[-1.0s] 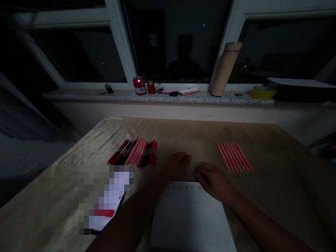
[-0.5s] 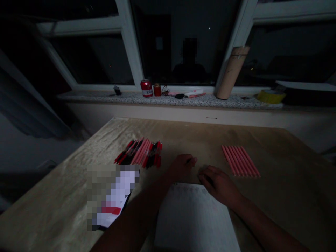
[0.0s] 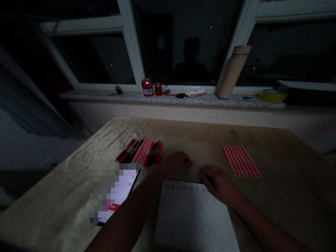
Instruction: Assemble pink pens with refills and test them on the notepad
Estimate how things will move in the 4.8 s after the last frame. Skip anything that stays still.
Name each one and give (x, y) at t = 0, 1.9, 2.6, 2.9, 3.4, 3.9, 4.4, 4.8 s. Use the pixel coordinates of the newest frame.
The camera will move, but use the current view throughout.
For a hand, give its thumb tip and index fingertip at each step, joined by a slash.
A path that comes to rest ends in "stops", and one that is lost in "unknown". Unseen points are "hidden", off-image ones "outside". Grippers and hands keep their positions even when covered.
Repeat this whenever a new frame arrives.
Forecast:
pink pen with refill: hidden (179, 145) (193, 158) (194, 158) (192, 159) (191, 160) stops
left hand: (194, 163)/(187, 167) (181, 146)/(177, 151) (194, 151)/(195, 157) (195, 152)/(193, 153) (192, 146)/(192, 151) stops
right hand: (202, 176)/(201, 179) (192, 151)/(191, 156) (193, 145)/(193, 143) (194, 146)/(192, 141) (193, 146)/(191, 141) (192, 147)/(191, 143) stops

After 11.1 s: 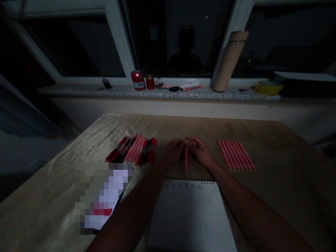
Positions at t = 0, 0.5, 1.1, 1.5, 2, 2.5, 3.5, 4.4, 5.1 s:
pink pen with refill: (186, 159) (185, 156) (190, 144) (189, 142) (186, 147) (188, 150) stops
left hand: (187, 142)/(185, 149) (188, 147)/(189, 146) (186, 148)/(188, 145) (177, 143)/(177, 144) (180, 148)/(180, 148) (181, 150)/(178, 153) (180, 148)/(178, 152) stops
right hand: (187, 145)/(186, 140) (189, 143)/(187, 137) (195, 140)/(197, 137) (197, 142)/(198, 140) (189, 150)/(189, 149) (191, 153)/(189, 150) stops

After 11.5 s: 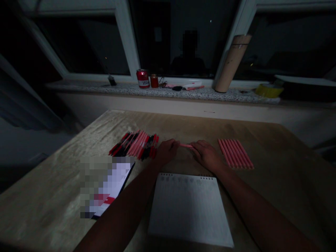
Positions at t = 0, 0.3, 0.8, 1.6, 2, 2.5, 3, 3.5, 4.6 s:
left hand: (179, 142)/(175, 151) (179, 141)/(175, 152) (180, 143)/(176, 149) (180, 143)/(178, 148) (179, 143)/(176, 149) (179, 142)/(175, 149) (184, 135)/(181, 137) (188, 138)/(186, 137) (185, 129)/(183, 125)

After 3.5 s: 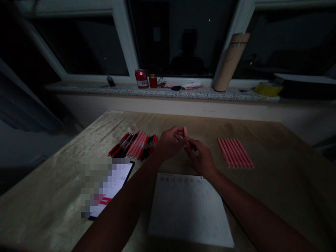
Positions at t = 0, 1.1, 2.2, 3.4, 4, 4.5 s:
pink pen barrel section: hidden (179, 125) (173, 139) hidden (171, 153) hidden
left hand: (188, 138)/(186, 137) (184, 129)/(182, 125) (176, 144)/(173, 136) (174, 145)/(170, 142) (179, 143)/(178, 139) (186, 140)/(186, 138)

